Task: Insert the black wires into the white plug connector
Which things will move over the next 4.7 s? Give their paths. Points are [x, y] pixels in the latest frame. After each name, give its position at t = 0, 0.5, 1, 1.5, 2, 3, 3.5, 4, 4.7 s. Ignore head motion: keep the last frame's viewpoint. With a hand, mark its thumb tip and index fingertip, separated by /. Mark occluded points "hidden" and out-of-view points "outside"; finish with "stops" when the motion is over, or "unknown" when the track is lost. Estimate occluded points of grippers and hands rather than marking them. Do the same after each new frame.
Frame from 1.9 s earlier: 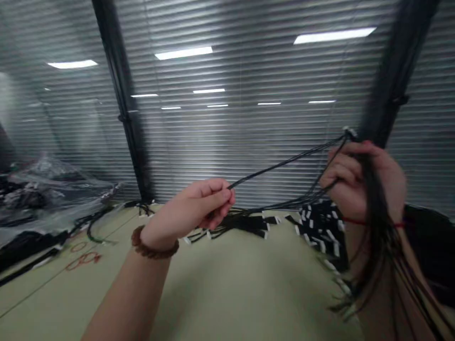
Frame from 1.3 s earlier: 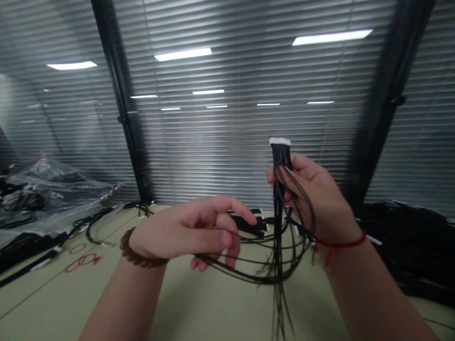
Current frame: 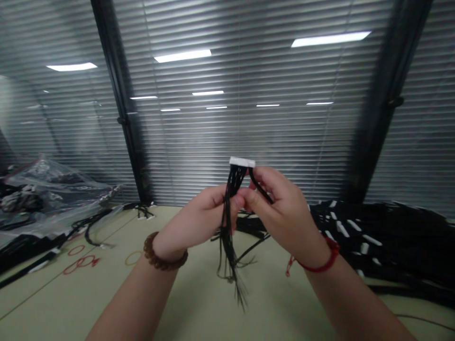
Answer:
black wire harness with white plug connectors: [233, 197] [161, 168] [230, 202] [154, 177] [224, 221] [281, 186] [292, 307] [285, 321] [264, 326]
right hand: [240, 188]/[240, 182] [247, 207]/[250, 213] [228, 222]/[224, 228] [277, 208]/[264, 180] [268, 184]/[259, 173] [298, 150]/[298, 159] [258, 250]/[256, 254] [252, 283]/[254, 288] [251, 323]/[260, 326]

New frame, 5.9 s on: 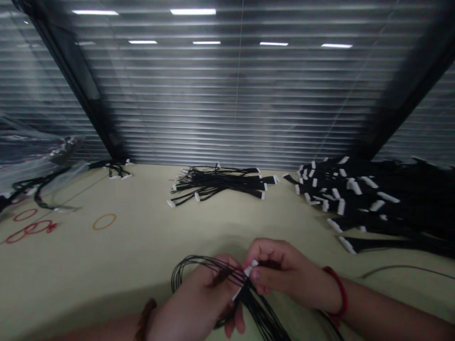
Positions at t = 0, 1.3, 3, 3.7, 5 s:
black wire harness with white plug connectors: [243, 289] [240, 283] [236, 274] [237, 285] [234, 275]
left hand: [250, 272]/[250, 290] [244, 267]/[244, 258] [238, 258]/[240, 251] [246, 263]/[246, 264] [229, 251]/[235, 249]
right hand: [248, 275]/[247, 274] [260, 282]/[263, 303] [320, 212]/[310, 231] [267, 282]/[261, 289] [255, 295]/[245, 302]

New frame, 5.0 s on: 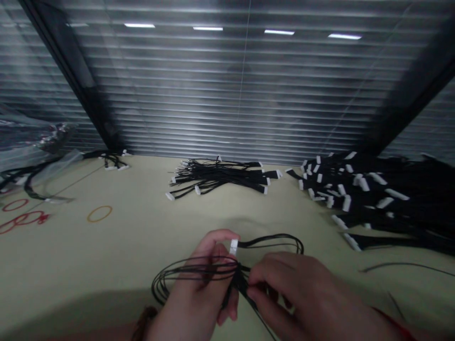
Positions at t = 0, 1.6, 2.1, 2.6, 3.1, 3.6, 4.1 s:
black wire harness with white plug connectors: [237, 273] [240, 271] [241, 273] [241, 274] [241, 280] [243, 292] [245, 285]
left hand: [232, 247]/[238, 245] [236, 252]/[239, 243] [239, 253]/[240, 241] [241, 252]/[241, 247] [241, 252]/[245, 258] [248, 262]/[254, 269] [249, 262]/[252, 260]

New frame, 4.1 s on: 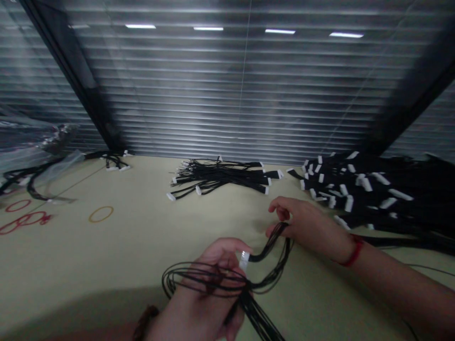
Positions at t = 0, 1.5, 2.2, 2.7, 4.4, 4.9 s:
black wire harness with white plug connectors: [246, 286] [240, 274] [239, 278] [243, 288] [243, 283] [241, 273]
left hand: [251, 263]/[253, 261] [236, 250]/[240, 250] [241, 259]/[246, 254] [249, 261]/[248, 261] [245, 261]/[246, 261] [239, 249]/[243, 253]

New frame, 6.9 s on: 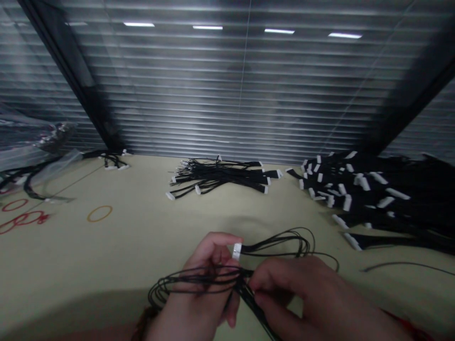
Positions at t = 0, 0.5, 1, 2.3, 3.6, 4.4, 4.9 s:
left hand: [238, 254]/[240, 257] [239, 251]/[242, 251] [233, 249]/[240, 253] [243, 254]/[245, 252] [241, 254]/[246, 256] [241, 254]/[248, 261] [234, 246]/[242, 250]
right hand: [271, 297]/[251, 304] [320, 237]/[327, 270] unknown

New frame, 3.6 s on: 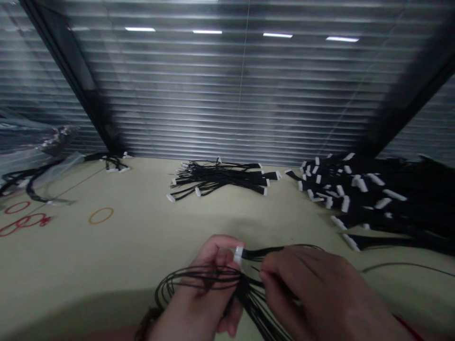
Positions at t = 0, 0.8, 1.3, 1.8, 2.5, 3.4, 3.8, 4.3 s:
black wire harness with white plug connectors: [240, 280] [242, 276] [237, 271] [241, 279] [244, 282] [242, 273] [242, 282] [241, 284]
left hand: [240, 255]/[246, 256] [241, 254]/[248, 261] [233, 247]/[242, 251] [247, 257]/[241, 253] [246, 263]/[243, 261] [234, 250]/[240, 249] [239, 260]/[240, 255] [237, 261]/[241, 256]
right hand: [277, 274]/[271, 293] [292, 277]/[287, 293] [270, 295]/[266, 327] [259, 285]/[259, 313] [267, 289]/[256, 295] outside/[445, 207] [280, 274]/[282, 296] [284, 278]/[280, 295]

